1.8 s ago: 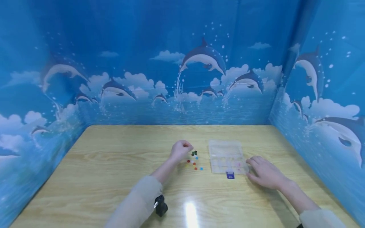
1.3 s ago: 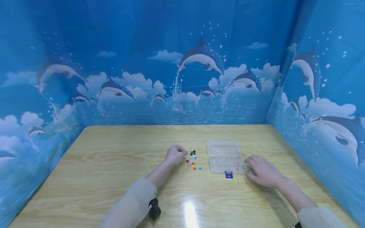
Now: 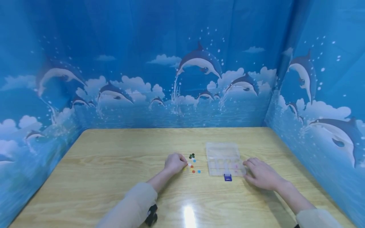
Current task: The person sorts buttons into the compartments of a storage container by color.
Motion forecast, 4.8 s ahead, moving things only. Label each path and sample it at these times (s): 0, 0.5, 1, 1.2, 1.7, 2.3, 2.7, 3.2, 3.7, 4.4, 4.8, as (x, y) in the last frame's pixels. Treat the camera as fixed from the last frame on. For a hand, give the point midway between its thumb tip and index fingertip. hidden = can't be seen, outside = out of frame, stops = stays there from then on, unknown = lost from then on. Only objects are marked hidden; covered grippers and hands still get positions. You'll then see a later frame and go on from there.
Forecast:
red button: hidden hidden hidden hidden (190, 158) (200, 160) (213, 164) (223, 167) (230, 167) (238, 166) (239, 166)
left hand: (186, 165) (186, 165) (185, 163) (184, 163) (189, 159) (200, 161) (212, 163) (222, 167) (229, 167) (237, 166) (238, 167)

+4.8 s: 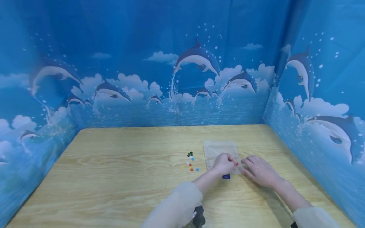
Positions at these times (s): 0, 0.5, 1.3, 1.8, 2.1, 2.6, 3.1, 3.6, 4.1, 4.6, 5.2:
red button: (237, 164) (238, 165) (236, 169) (235, 172) stops
left hand: (236, 165) (236, 166) (235, 167) (232, 164) (222, 161) (208, 153) (195, 155) (186, 157) (186, 162) (190, 163) (190, 165)

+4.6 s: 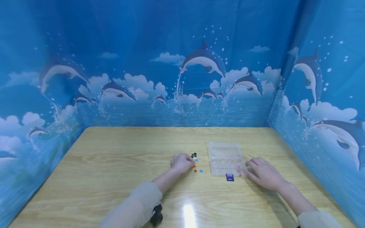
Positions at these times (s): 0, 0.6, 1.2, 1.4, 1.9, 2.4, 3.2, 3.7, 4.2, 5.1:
orange button: (194, 166) (194, 166) (194, 165) (194, 165) (195, 159) (202, 156) (220, 157) (225, 158) (232, 159) (232, 159)
left hand: (194, 164) (194, 166) (193, 167) (194, 166) (194, 160) (202, 157) (220, 157) (225, 158) (231, 159) (232, 159)

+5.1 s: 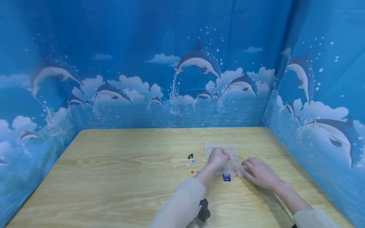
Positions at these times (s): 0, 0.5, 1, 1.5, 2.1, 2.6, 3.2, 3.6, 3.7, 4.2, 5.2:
left hand: (228, 159) (229, 157) (223, 154) (214, 152) (208, 159) (199, 163) (192, 167) (192, 170) (192, 171) stops

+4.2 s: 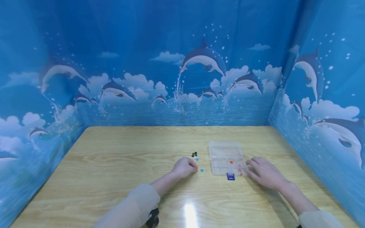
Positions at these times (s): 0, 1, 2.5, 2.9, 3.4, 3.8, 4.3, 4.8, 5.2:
orange button: (196, 170) (196, 171) (205, 160) (210, 158) (216, 157) (219, 155) (224, 156) (227, 157) (230, 158)
left hand: (197, 171) (195, 171) (204, 160) (209, 158) (215, 157) (218, 155) (223, 156) (227, 157) (230, 158)

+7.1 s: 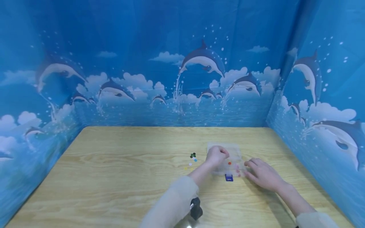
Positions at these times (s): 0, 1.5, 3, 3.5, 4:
left hand: (228, 156) (196, 148) (193, 154) stops

